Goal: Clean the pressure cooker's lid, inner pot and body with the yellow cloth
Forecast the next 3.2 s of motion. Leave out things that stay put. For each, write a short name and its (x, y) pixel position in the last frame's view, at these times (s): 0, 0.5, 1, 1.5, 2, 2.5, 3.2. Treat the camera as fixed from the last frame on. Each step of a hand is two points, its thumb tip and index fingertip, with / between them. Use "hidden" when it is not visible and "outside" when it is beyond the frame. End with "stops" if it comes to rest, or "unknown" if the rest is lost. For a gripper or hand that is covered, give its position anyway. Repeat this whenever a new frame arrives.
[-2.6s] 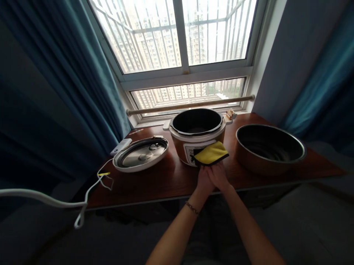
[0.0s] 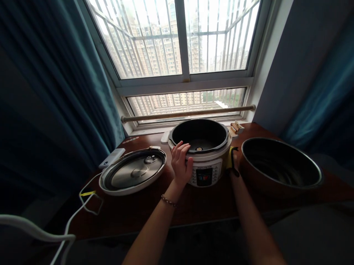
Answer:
yellow cloth: (231, 158) (215, 146) (219, 138) (181, 150) (175, 140) (187, 125) (176, 142)
left hand: (191, 157)/(192, 147) (188, 158)/(192, 149) (189, 158)/(192, 149) (191, 156)/(195, 144) (173, 143)/(177, 134) (185, 127)/(189, 122) (172, 138)/(176, 133)
right hand: (228, 147)/(227, 146) (200, 156)/(202, 149) (229, 130)/(222, 130) (194, 170)/(186, 155) (241, 204)/(232, 197) (244, 221)/(235, 213) (240, 232)/(230, 226)

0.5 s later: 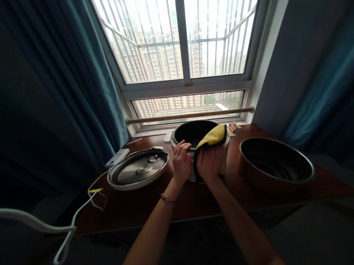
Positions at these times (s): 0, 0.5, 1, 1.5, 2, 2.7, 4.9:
yellow cloth: (214, 144) (218, 137) (183, 147) (177, 139) (189, 125) (178, 141) (226, 194)
copper-colored inner pot: (275, 166) (275, 166) (275, 166) (275, 166) (275, 166) (275, 166) (310, 126)
left hand: (189, 154)/(193, 146) (190, 154)/(193, 147) (192, 151)/(195, 141) (176, 141)/(179, 133) (186, 128)/(190, 123) (175, 137)/(178, 132) (229, 114)/(247, 110)
right hand: (200, 152)/(202, 147) (227, 129)/(220, 130) (194, 164)/(188, 150) (238, 197)/(231, 191) (242, 212)/(234, 205) (238, 222)/(229, 217) unknown

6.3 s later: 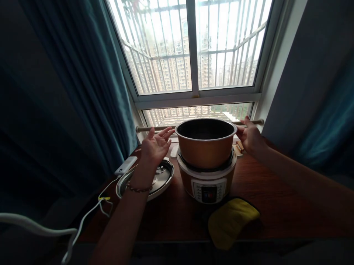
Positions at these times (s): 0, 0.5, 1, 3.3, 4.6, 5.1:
copper-colored inner pot: (206, 142) (207, 145) (206, 149) (205, 152) stops
pressure cooker lid: (152, 180) (152, 180) (152, 180) (152, 180) (143, 184) (131, 198)
left hand: (154, 127)/(171, 127) (158, 132)/(173, 133) (162, 140)/(176, 140) (164, 163)/(175, 159) (150, 204)/(151, 201) unknown
right hand: (246, 117)/(241, 118) (243, 123)/(238, 125) (239, 130)/(235, 132) (242, 151)/(242, 143) (159, 192)/(162, 193) (162, 212)/(160, 210)

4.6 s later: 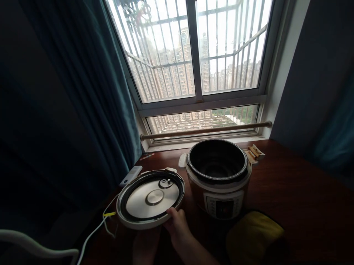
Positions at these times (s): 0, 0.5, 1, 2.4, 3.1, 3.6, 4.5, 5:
pressure cooker lid: (151, 198) (140, 219) (165, 196) (220, 154) (218, 156) (218, 159) stops
right hand: (169, 208)/(172, 208) (177, 235)/(172, 230) (224, 189)/(215, 183) (254, 154)/(248, 148) (253, 155)/(247, 149) (251, 147)/(245, 147) (257, 145)/(248, 145) (257, 146)/(248, 146)

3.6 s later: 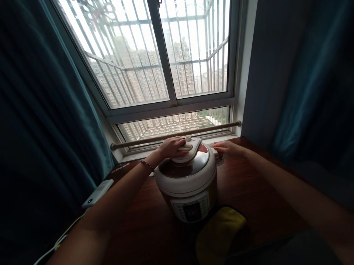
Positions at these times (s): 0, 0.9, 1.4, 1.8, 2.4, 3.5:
yellow cloth: (220, 233) (220, 233) (220, 233) (220, 233) (220, 233) (260, 206)
left hand: (188, 153)/(185, 147) (191, 150)/(184, 146) (189, 149)/(183, 140) (149, 161)/(154, 161) (150, 167)/(151, 164) (151, 167)/(153, 164)
right hand: (214, 149)/(211, 149) (221, 147)/(215, 147) (221, 147)/(215, 148) (221, 147)/(215, 148) (212, 147)/(211, 147) (255, 211)/(258, 197)

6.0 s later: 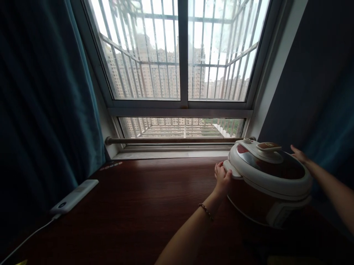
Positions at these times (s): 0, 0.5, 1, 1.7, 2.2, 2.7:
left hand: (231, 171)/(230, 166) (231, 171)/(230, 167) (177, 209)/(187, 204) (183, 240)/(192, 232) (184, 239)/(193, 234) (186, 240)/(194, 236)

